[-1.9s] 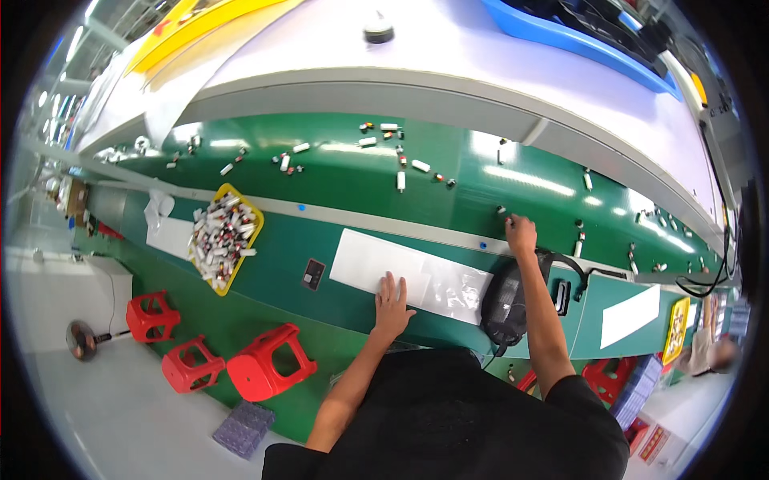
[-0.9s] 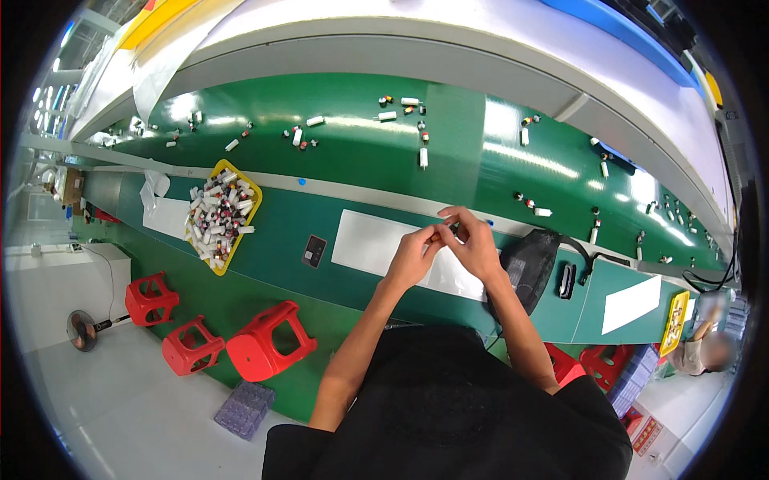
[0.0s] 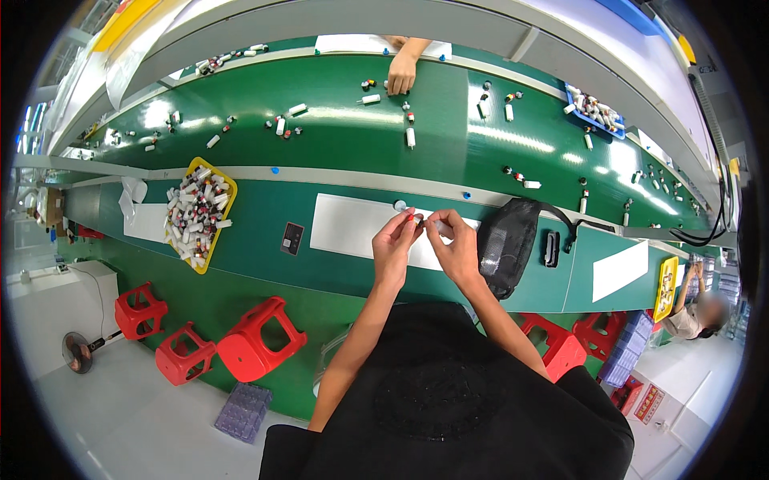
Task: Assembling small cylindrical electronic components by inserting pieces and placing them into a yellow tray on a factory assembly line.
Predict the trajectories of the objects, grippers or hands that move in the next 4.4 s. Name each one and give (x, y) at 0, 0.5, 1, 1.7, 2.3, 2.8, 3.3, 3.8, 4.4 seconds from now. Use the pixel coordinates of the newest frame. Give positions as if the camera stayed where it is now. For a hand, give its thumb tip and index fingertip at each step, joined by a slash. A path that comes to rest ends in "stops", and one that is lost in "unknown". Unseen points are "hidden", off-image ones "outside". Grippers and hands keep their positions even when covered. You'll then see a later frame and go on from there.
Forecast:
white label backing sheet: (392, 230) (392, 230) (392, 230) (367, 230) (329, 227) (329, 227) (329, 227) (329, 227) (342, 231)
white cylindrical wired component: (421, 222) (416, 221) (389, 237) (376, 244) (370, 244) (364, 227) (357, 225) (345, 232) (384, 196)
small translucent sticker: hidden hidden hidden (388, 231) (407, 203) (352, 228) (346, 228) hidden hidden
left hand: (411, 221)/(414, 210) (407, 220)/(413, 213) (376, 230)/(380, 223) (364, 237)/(368, 232) (356, 235)/(361, 230) (350, 223)/(357, 218) (341, 222)/(349, 217) (332, 235)/(336, 222) (339, 257)/(332, 218)
right hand: (429, 225)/(434, 221) (422, 228)/(427, 225) (416, 228)/(419, 222) (390, 230)/(395, 230) (415, 203)/(418, 206) (356, 225)/(361, 222) (347, 224)/(352, 221) (336, 227)/(347, 215) (365, 190)/(376, 193)

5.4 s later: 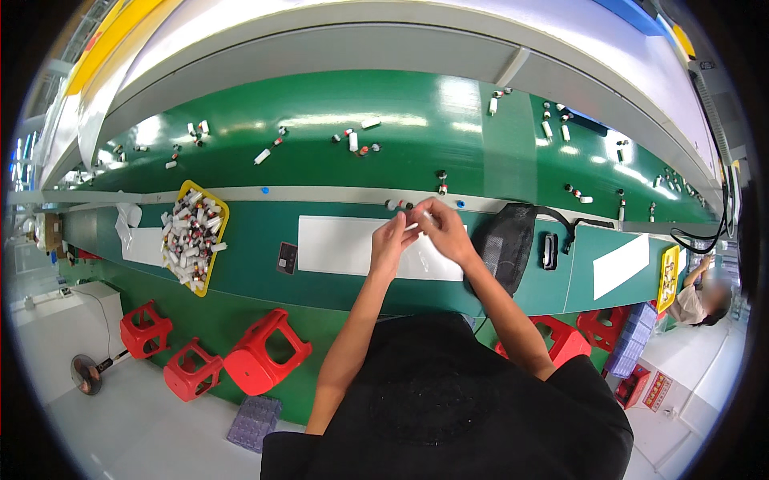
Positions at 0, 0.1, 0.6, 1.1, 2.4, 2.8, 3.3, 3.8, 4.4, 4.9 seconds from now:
white cylindrical wired component: (408, 214) (403, 221) (386, 221) (376, 222) (343, 253) (337, 251) (324, 242) (299, 240) (279, 234) (281, 250)
small translucent sticker: hidden hidden hidden hidden hidden hidden (354, 240) (323, 232) (308, 239) hidden
left hand: (407, 216)/(416, 216) (393, 211)/(403, 208) (380, 219)/(387, 213) (381, 225)/(383, 214) (338, 251)/(344, 248) (331, 250)/(337, 247) (313, 244)/(321, 240) (309, 236)/(318, 231) (305, 232)/(314, 225) (307, 262)/(318, 243)
right hand: (420, 216)/(417, 212) (408, 230)/(409, 222) (402, 230)/(407, 227) (392, 229)/(396, 227) (367, 256)/(363, 244) (360, 251)/(362, 243) (359, 242)/(363, 241) (337, 240)/(340, 235) (308, 236)/(313, 229) (310, 253)/(314, 232)

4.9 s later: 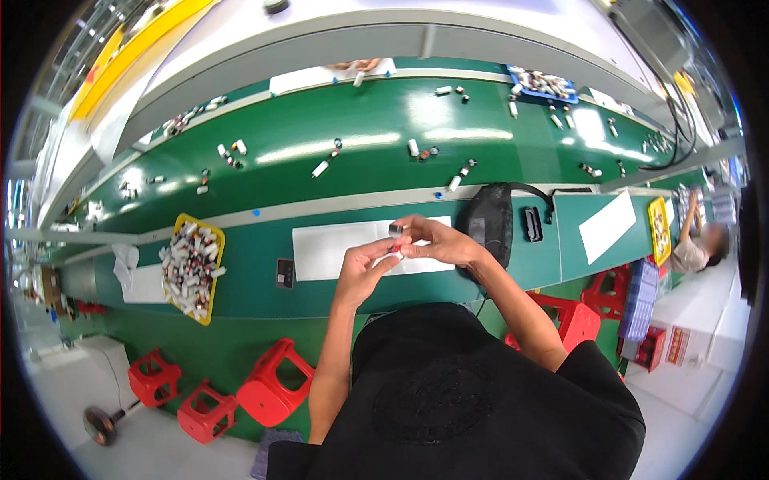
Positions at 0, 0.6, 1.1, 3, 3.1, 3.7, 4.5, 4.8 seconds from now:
white label backing sheet: (371, 246) (371, 246) (371, 246) (371, 246) (371, 246) (371, 246) (359, 254) (352, 249)
white cylindrical wired component: (398, 245) (458, 175) hidden hidden hidden hidden hidden hidden
white cylindrical wired component: (419, 151) (419, 151) (416, 145) (360, 235) (360, 235) (341, 256) stops
small translucent sticker: hidden hidden hidden hidden hidden hidden (374, 255) (400, 233)
left hand: (399, 259)/(404, 240) (389, 277)/(368, 247) (388, 266)/(371, 245) (368, 235)/(372, 227) (368, 236)/(372, 227) (338, 260)/(343, 253) stops
right hand: (403, 249)/(395, 232) (454, 176)/(461, 178) (416, 155)/(419, 141) (380, 247)/(380, 240) (380, 247)/(380, 240) (389, 256)/(391, 224) (378, 258)/(379, 252) (404, 232)/(406, 233)

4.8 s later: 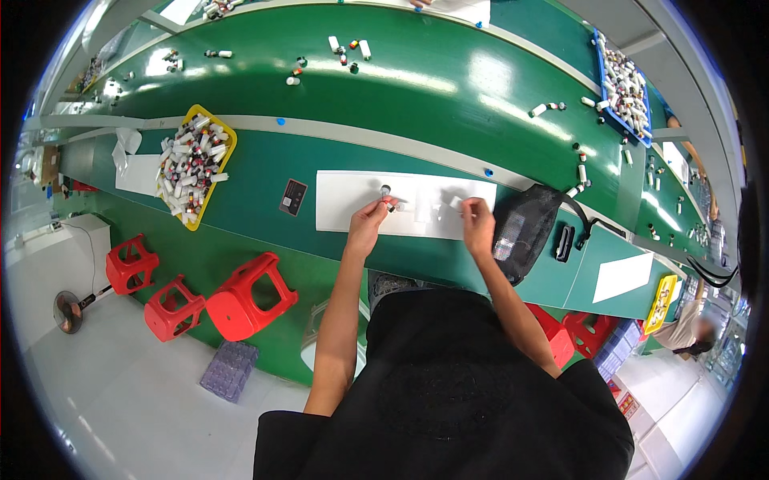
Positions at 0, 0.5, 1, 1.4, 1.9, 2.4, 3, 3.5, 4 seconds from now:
white cylindrical wired component: (394, 202) (428, 211) (432, 210) (463, 240) (506, 251) (434, 229) (570, 131) stops
small translucent sticker: (457, 203) (431, 220) (429, 216) hidden hidden hidden hidden hidden hidden
left hand: (383, 205)/(390, 198) (416, 205)/(421, 197) (425, 206)/(425, 195) (434, 237)/(437, 222) (469, 232)/(475, 226) (426, 220)/(438, 215) (433, 124)/(445, 106) (401, 84)/(403, 77) (465, 167)/(475, 162)
right hand: (462, 204)/(463, 205) (441, 214)/(443, 210) (440, 210)/(443, 204) (441, 228)/(453, 210) (487, 234)/(496, 225) (469, 249)/(473, 242) (480, 277)/(486, 269) (488, 280)/(495, 273) (486, 235)/(489, 223)

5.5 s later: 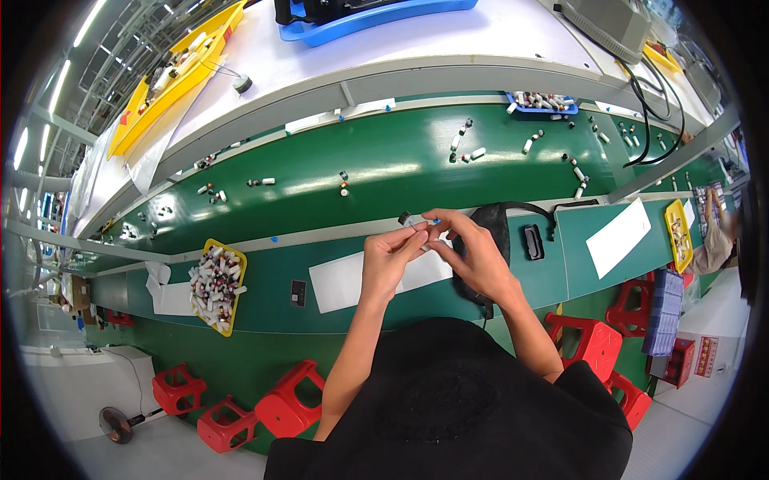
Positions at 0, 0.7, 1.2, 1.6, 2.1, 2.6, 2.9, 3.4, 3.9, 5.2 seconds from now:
white cylindrical wired component: (421, 228) (431, 274) (459, 194) (485, 181) stops
white cylindrical wired component: (344, 187) (344, 187) (344, 187) (349, 179) (319, 243) (355, 246) (367, 245) (367, 248) (369, 253) (370, 289)
left hand: (423, 234)/(425, 224) (429, 280)/(436, 259) (388, 292)/(384, 279) (368, 293)/(367, 286) (343, 254)/(351, 247) (373, 260)/(375, 250) (382, 254)/(383, 243) (380, 254)/(382, 245) (386, 258)/(384, 247) (379, 289)/(382, 285)
right hand: (435, 245)/(430, 216) (435, 273)/(424, 263) (463, 201)/(473, 190) (360, 195)/(369, 192) (361, 264)/(357, 256) (387, 259)/(391, 259) (391, 259)/(396, 258) (394, 261)/(400, 261) (392, 264)/(397, 261) (396, 289)/(397, 284)

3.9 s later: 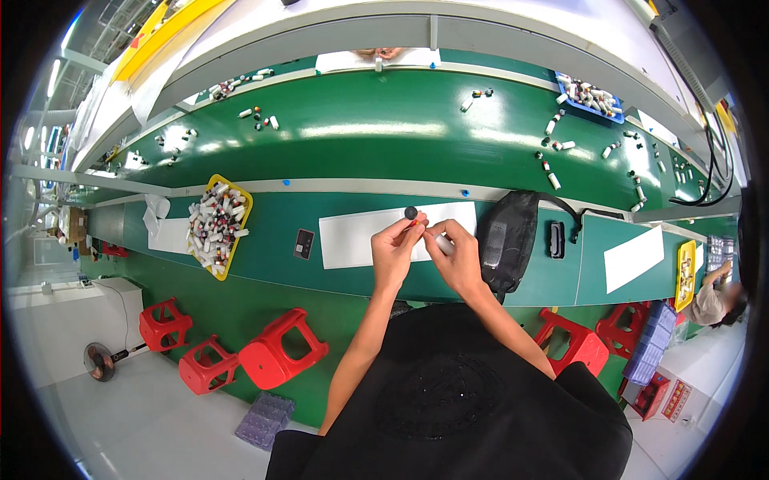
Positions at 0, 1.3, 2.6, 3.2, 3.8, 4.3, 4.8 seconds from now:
white cylindrical wired component: (428, 230) (392, 255) (406, 241) (429, 255) (487, 147) stops
left hand: (423, 228)/(422, 214) (396, 253)/(399, 250) (410, 246)/(408, 232) (423, 263)/(423, 240) (391, 260)/(381, 235) (390, 260)/(381, 235) (383, 238)/(378, 215)
right hand: (428, 237)/(435, 234) (415, 257)/(417, 252) (414, 244)/(415, 229) (435, 251)/(431, 254) (421, 259)/(420, 245) (405, 258)/(408, 255) (394, 232)/(394, 213)

